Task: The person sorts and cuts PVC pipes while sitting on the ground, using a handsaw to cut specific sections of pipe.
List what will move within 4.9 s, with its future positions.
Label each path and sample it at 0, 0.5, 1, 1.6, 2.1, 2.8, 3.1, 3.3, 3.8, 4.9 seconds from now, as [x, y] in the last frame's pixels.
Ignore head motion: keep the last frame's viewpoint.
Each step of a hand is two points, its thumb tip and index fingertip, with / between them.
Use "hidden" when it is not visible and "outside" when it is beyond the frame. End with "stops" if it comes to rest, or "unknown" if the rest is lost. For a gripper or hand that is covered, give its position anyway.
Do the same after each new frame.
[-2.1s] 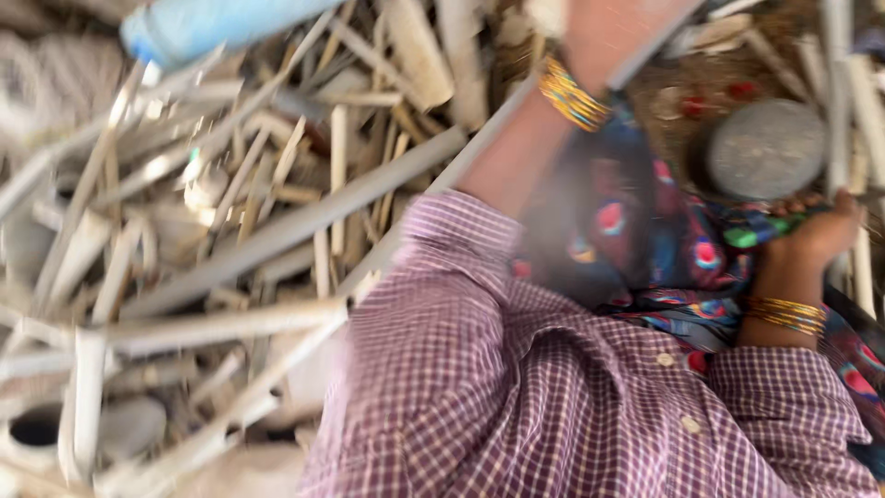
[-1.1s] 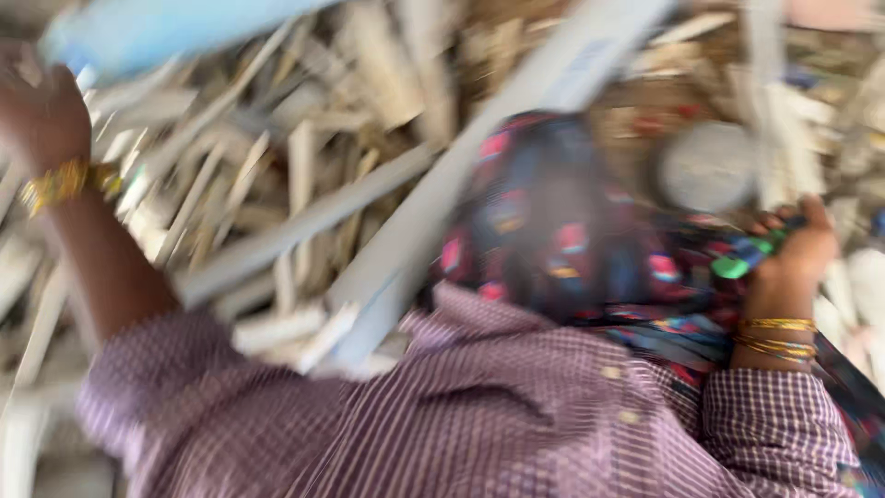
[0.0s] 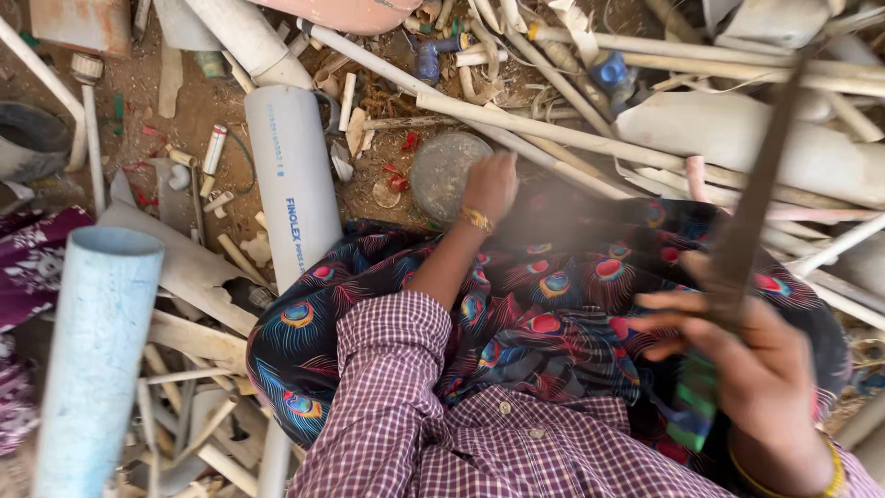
long knife with green handle: [740, 249] [746, 203] [675, 166] [603, 284] [636, 293] [457, 269] [436, 289] [398, 310] [397, 302] [409, 289]
white PVC pipe with broken ends: hidden hidden [564, 74] [91, 312] [228, 299] [250, 269] [261, 273] [256, 281] [256, 283] [237, 280]
right hand: [698, 325]/[686, 263] [722, 247]/[707, 213] [665, 245]/[640, 211] [592, 335]/[572, 312] [614, 338]/[601, 298] [454, 300]/[449, 292] [445, 314]/[430, 309] [415, 355]/[395, 322] [424, 359]/[403, 326] [412, 327]/[404, 295]

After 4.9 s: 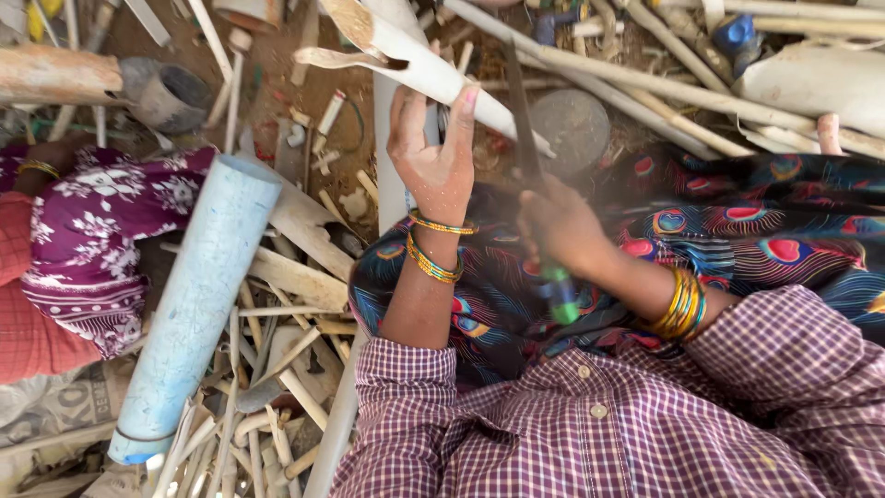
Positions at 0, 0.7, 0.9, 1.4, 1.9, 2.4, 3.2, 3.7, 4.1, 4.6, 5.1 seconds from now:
long knife with green handle: [531, 169] [535, 190] [531, 197] [533, 190] [517, 183] [533, 189] [518, 172] [544, 194] [543, 206] [558, 185] [548, 191]
white PVC pipe with broken ends: [429, 76] [435, 75] [427, 98] [425, 91] [434, 96] [430, 90] [436, 80] [440, 88] [444, 81] [383, 96] [404, 90]
left hand: [468, 91]/[437, 56] [447, 93]/[435, 57] [467, 108]/[435, 78] [466, 98]/[452, 80] [482, 103]/[459, 90] [472, 104]/[454, 76] [468, 108]/[458, 66] [460, 101]/[446, 61] [473, 89]/[447, 72] [424, 92]/[394, 83] [445, 81]/[394, 74]
right hand: [531, 200]/[522, 180] [527, 204]/[516, 194] [527, 214]/[512, 206] [527, 213]/[517, 201] [515, 221]/[500, 200] [526, 212]/[516, 200] [522, 221]/[507, 203] [529, 202]/[520, 201] [524, 212]/[516, 215] [549, 192]/[538, 185] [538, 198]/[529, 193]

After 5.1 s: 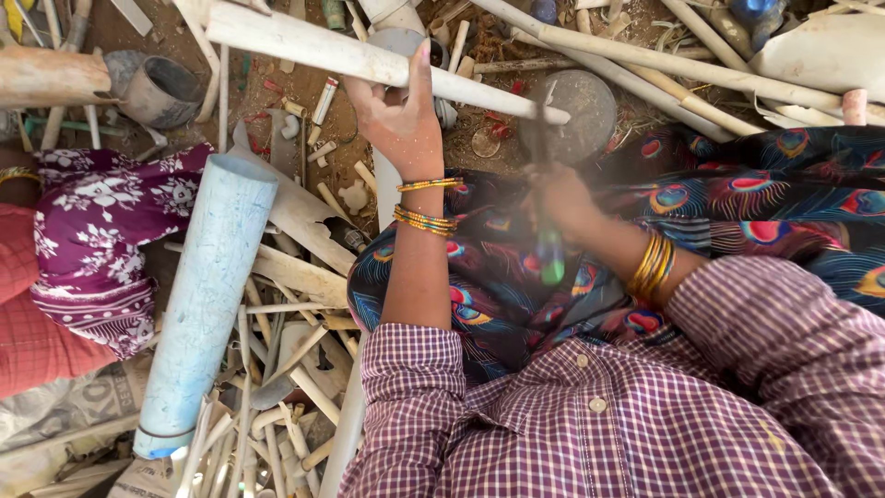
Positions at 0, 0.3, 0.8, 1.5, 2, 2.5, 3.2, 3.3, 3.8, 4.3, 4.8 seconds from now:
long knife with green handle: [543, 166] [551, 161] [536, 159] [551, 160] [492, 122] [583, 141] [617, 89] [625, 84] [528, 169] [563, 141] [601, 110]
white PVC pipe with broken ends: [380, 65] [378, 65] [381, 69] [389, 43] [343, 125] [453, 162] [452, 160] [446, 166] [474, 149] [478, 132] [474, 133]
left hand: [424, 52]/[369, 47] [424, 49]/[383, 55] [426, 47]/[379, 53] [465, 58]/[467, 50] [409, 87]/[413, 89] [401, 172]/[414, 168] [413, 172]/[423, 171] [413, 173]/[422, 169] [423, 163]/[434, 168] [412, 162]/[432, 155] [412, 161]/[440, 155]
right hand: [533, 174]/[524, 169] [534, 167]/[532, 166] [526, 174]/[522, 169] [536, 160]/[536, 166] [499, 173]/[499, 151] [592, 177]/[585, 154] [599, 142]/[600, 126] [610, 142]/[616, 137] [556, 187]/[549, 164] [594, 118]/[600, 105] [593, 126]/[597, 108]

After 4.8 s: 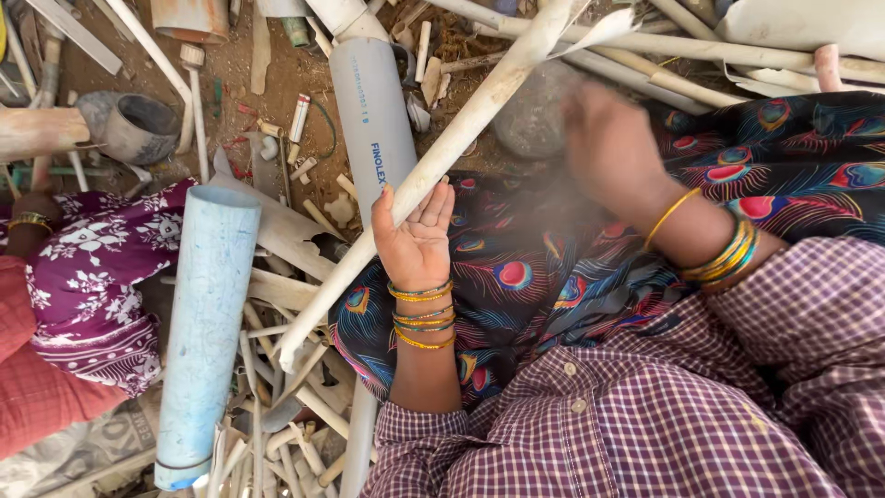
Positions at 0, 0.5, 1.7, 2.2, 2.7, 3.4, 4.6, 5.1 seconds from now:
long knife with green handle: [567, 118] [502, 139] [521, 145] [575, 78] [621, 80] [541, 102] [474, 178] [486, 178]
white PVC pipe with broken ends: [442, 155] [440, 160] [438, 169] [428, 162] [437, 168] [378, 246] [418, 238] [422, 247]
left hand: [382, 192]/[412, 181] [388, 182]/[409, 168] [398, 178]/[401, 177] [390, 178]/[411, 165] [401, 172]/[414, 162] [440, 178]/[437, 139] [462, 186]/[444, 134] [470, 194]/[449, 136]
right hand: [561, 135]/[563, 116] [542, 157]/[538, 135] [551, 160]/[547, 146] [564, 124]/[562, 118] [568, 121]/[575, 81] [528, 156]/[539, 93] [523, 200]/[493, 161] [512, 200]/[493, 160]

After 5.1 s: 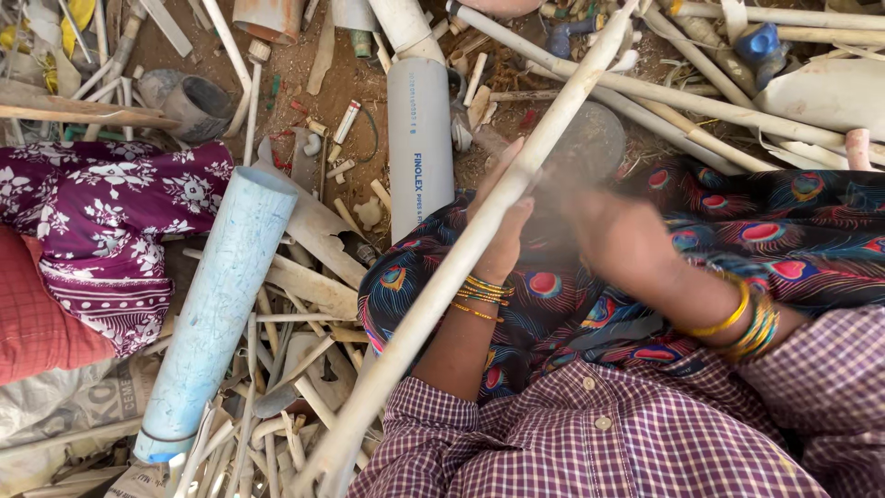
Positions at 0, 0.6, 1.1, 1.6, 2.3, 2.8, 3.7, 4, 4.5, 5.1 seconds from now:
long knife with green handle: [546, 187] [526, 202] [605, 118] [547, 152] [610, 151] [633, 89] [724, 48] [699, 24] [742, 10] outside
white PVC pipe with broken ends: [473, 242] [480, 195] [465, 202] [481, 184] [464, 209] [446, 251] [522, 230] [505, 219] [514, 233] [496, 225]
left hand: [528, 199]/[518, 144] [451, 183]/[509, 139] [451, 182]/[498, 151] [452, 183]/[493, 151] [478, 196]/[493, 158] [517, 189]/[523, 161] [575, 171]/[590, 131] [524, 193]/[548, 157] [576, 156]/[590, 130] [554, 149]/[568, 119]
right hand: [568, 210]/[556, 171] [553, 219]/[542, 196] [611, 181]/[609, 169] [589, 193]/[588, 145] [625, 169]/[629, 167] [633, 138]/[643, 141] [730, 112]/[726, 117] [696, 94]/[687, 110] [676, 139]/[672, 163] [756, 66]/[773, 73]

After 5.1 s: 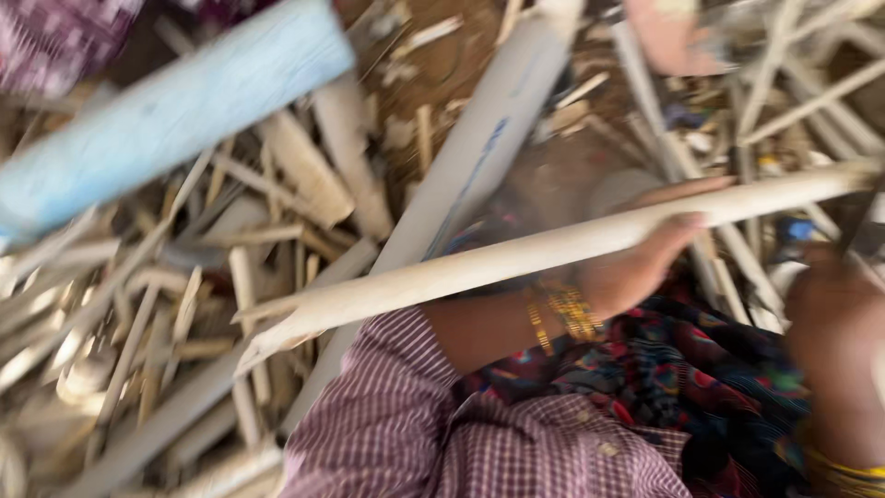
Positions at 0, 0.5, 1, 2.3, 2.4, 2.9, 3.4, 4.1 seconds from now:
long knife with green handle: [864, 228] [790, 227] [859, 203] [802, 337] [806, 264] [810, 247] [782, 249] [777, 271]
white PVC pipe with broken ends: [567, 246] [605, 241] [611, 275] [629, 246] [625, 246] [624, 230] [603, 238] [619, 259]
left hand: [689, 222]/[707, 205] [737, 213]/[751, 196] [752, 247]/[755, 206] [745, 243]/[757, 226] [734, 245]/[746, 233] [699, 227]/[717, 221] [698, 230]/[708, 217] [723, 250]/[724, 242]
right hand: [813, 263]/[809, 275] [757, 274]/[752, 278] [812, 254]/[800, 287] [808, 277]/[785, 282] [769, 292]/[769, 290] [777, 269]/[756, 308] [749, 272]/[744, 283] [741, 290]/[734, 282]

